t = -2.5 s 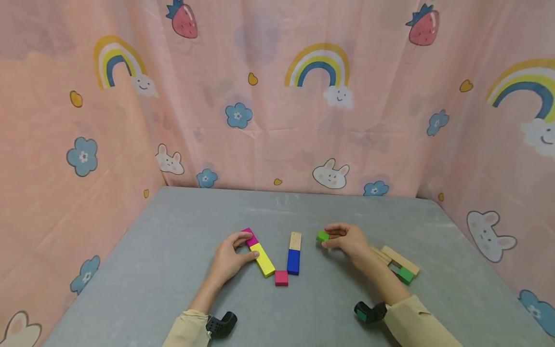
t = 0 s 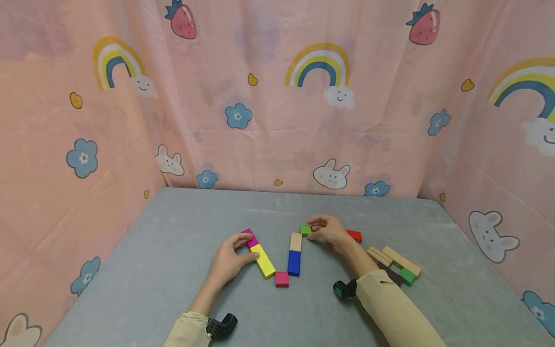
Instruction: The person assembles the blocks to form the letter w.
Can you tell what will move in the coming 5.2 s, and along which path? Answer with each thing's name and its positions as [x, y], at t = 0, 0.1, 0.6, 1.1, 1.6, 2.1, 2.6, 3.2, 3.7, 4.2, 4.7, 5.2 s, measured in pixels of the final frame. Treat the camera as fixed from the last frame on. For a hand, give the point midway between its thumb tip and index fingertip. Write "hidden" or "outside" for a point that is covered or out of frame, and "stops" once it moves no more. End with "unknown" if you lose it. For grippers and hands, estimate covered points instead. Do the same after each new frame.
red rectangular block: [355, 236] [355, 236] [355, 236] [355, 236] [355, 236] [355, 236] [350, 240] [349, 240] [350, 241] [349, 240] [341, 234] [325, 238]
right hand: [316, 229] [315, 229] [315, 229] [315, 229] [328, 221] [360, 228] [359, 237] [357, 238] [357, 239] [357, 238] [351, 233] [336, 237]

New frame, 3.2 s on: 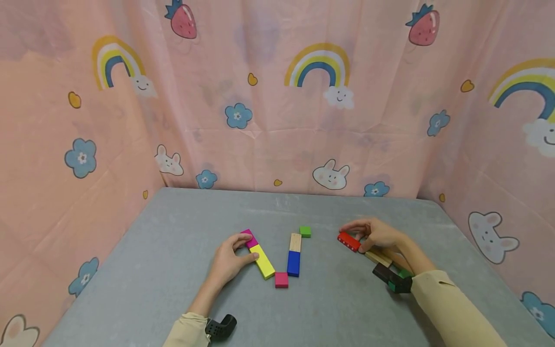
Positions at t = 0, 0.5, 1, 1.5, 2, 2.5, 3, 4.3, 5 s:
red rectangular block: [349, 241] [349, 242] [349, 241] [341, 235] [325, 239] [320, 244] stops
right hand: [356, 238] [357, 239] [357, 238] [351, 233] [335, 238] [329, 243] stops

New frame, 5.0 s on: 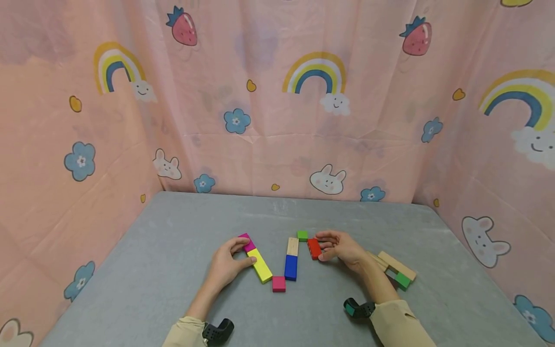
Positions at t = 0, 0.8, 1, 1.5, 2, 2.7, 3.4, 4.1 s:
right hand: [325, 245] [325, 245] [325, 245] [343, 240] [380, 254] [390, 273] [389, 280] [388, 279]

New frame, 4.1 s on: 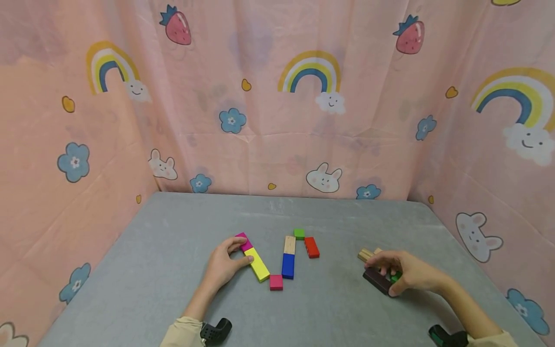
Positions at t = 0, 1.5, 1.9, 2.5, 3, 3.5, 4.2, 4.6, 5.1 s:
dark brown rectangular block: [378, 281] [357, 267] [335, 267] [325, 272] [320, 268] stops
right hand: [384, 276] [363, 261] [341, 259] [331, 268] [329, 265] [328, 264] [327, 264] [327, 265] [331, 266]

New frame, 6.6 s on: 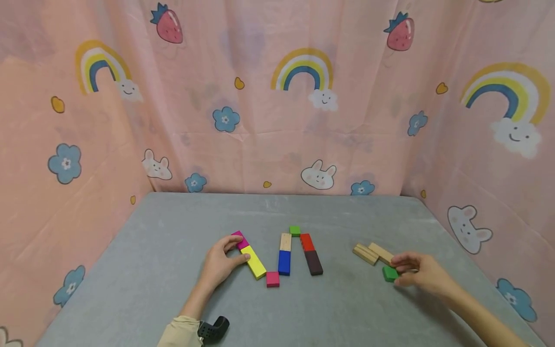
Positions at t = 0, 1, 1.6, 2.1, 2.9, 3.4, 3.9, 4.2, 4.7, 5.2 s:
dark green square block: [390, 274] [380, 276] [348, 265] [330, 274] [328, 278] stops
right hand: [398, 270] [388, 273] [355, 262] [338, 270] stops

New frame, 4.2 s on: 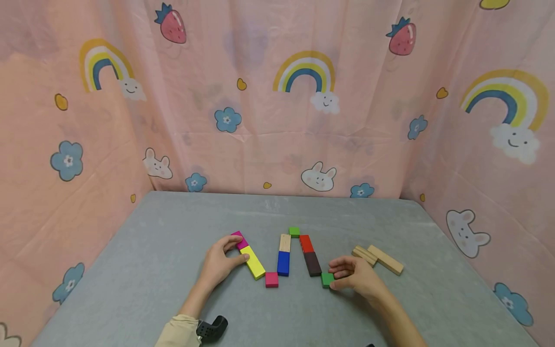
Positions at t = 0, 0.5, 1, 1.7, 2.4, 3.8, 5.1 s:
right hand: [336, 274] [336, 275] [336, 275] [342, 269] [368, 249] [393, 257] [393, 258]

